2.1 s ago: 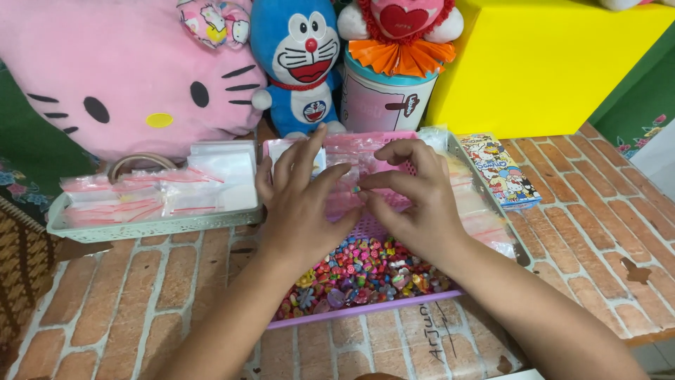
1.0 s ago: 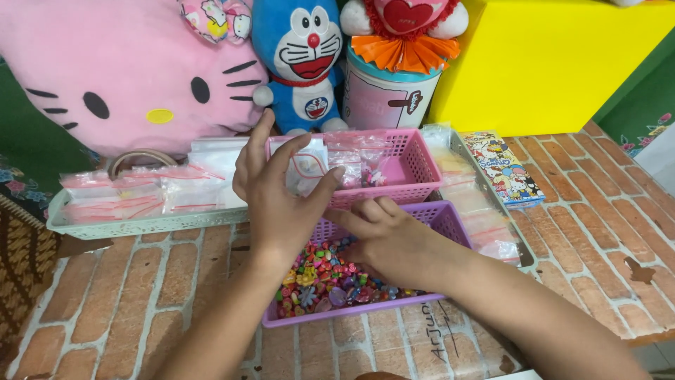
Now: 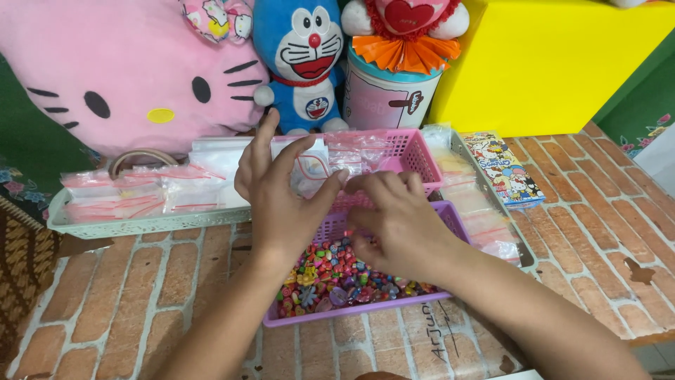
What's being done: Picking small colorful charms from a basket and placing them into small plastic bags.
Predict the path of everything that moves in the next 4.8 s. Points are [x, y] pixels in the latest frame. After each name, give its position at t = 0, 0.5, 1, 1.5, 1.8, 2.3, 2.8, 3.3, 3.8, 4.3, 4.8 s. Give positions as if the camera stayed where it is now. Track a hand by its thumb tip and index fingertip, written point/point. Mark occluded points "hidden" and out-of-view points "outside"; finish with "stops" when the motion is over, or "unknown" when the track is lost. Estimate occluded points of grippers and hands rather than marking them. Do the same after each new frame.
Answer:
small clear zip bag with red seal: [312, 176] [342, 189] [347, 191] [295, 169] [289, 166] [295, 168] [299, 169] [301, 168] [301, 169] [307, 174] [350, 193]
small orange-red charm: [347, 233] [362, 186] hidden hidden hidden hidden hidden hidden hidden hidden hidden
small red charm: hidden hidden hidden hidden hidden hidden hidden hidden hidden [351, 225] [366, 185]
left hand: [341, 172]/[317, 140] [367, 198]/[349, 163] [367, 208]/[358, 172] [326, 159]/[299, 133] [317, 155]/[298, 133] [324, 158]/[300, 134] [329, 162]/[305, 137] [330, 162]/[306, 135] [333, 164]/[307, 137] [338, 171]/[312, 139] [365, 208]/[360, 171]
right hand: [357, 233]/[357, 228] [375, 191]/[369, 184] [365, 194]/[361, 191] [358, 220]/[351, 208] [365, 269]/[353, 268] [354, 257]/[353, 253] [356, 264]/[349, 258] [352, 263]/[354, 259] [352, 271]/[344, 265] [361, 228]/[348, 225] [372, 188]/[371, 178]

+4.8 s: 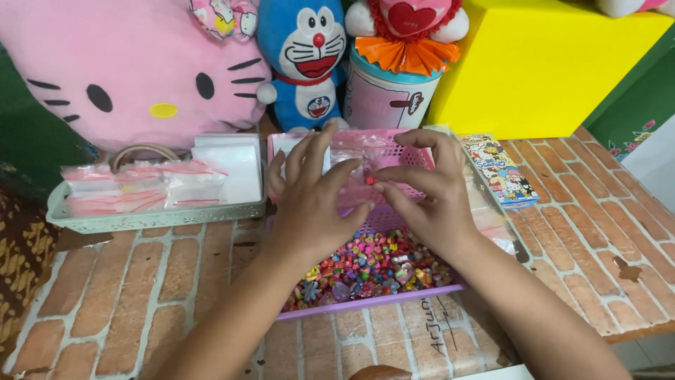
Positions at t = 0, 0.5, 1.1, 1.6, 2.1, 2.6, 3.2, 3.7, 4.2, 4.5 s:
small clear zip bag with red seal: [353, 189] [354, 190] [303, 167] [307, 169] [311, 172] [355, 192] [353, 196] [367, 188] [370, 178] [374, 176]
small red charm: [370, 180] [337, 182] [299, 184] [301, 186] [303, 188] hidden hidden hidden hidden hidden
small dark purple charm: hidden hidden hidden hidden [352, 227] [372, 186] hidden hidden hidden hidden
left hand: [368, 203]/[364, 168] [370, 207]/[364, 170] [332, 160]/[306, 131] [338, 162]/[313, 132] [339, 166]/[318, 136] [374, 209]/[364, 172] [376, 213]/[370, 173] [380, 208]/[378, 202] [377, 201]/[385, 180] [374, 205]/[369, 196]
right hand: [377, 184]/[376, 174] [367, 197]/[361, 183] [372, 228]/[352, 223] [362, 281]/[346, 279] [348, 234]/[358, 219] [377, 186]/[380, 181] [369, 203]/[363, 194] [396, 178]/[389, 174] [378, 186]/[381, 183] [379, 186]/[388, 180]

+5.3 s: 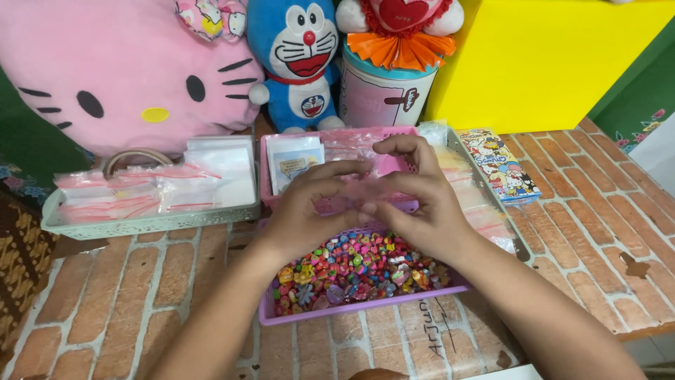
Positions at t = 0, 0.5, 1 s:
left hand: [372, 216]/[365, 206] [364, 204]/[359, 202] [361, 202]/[358, 199]
right hand: [362, 203]/[363, 196] [374, 190]/[370, 189] [372, 193]/[367, 187]

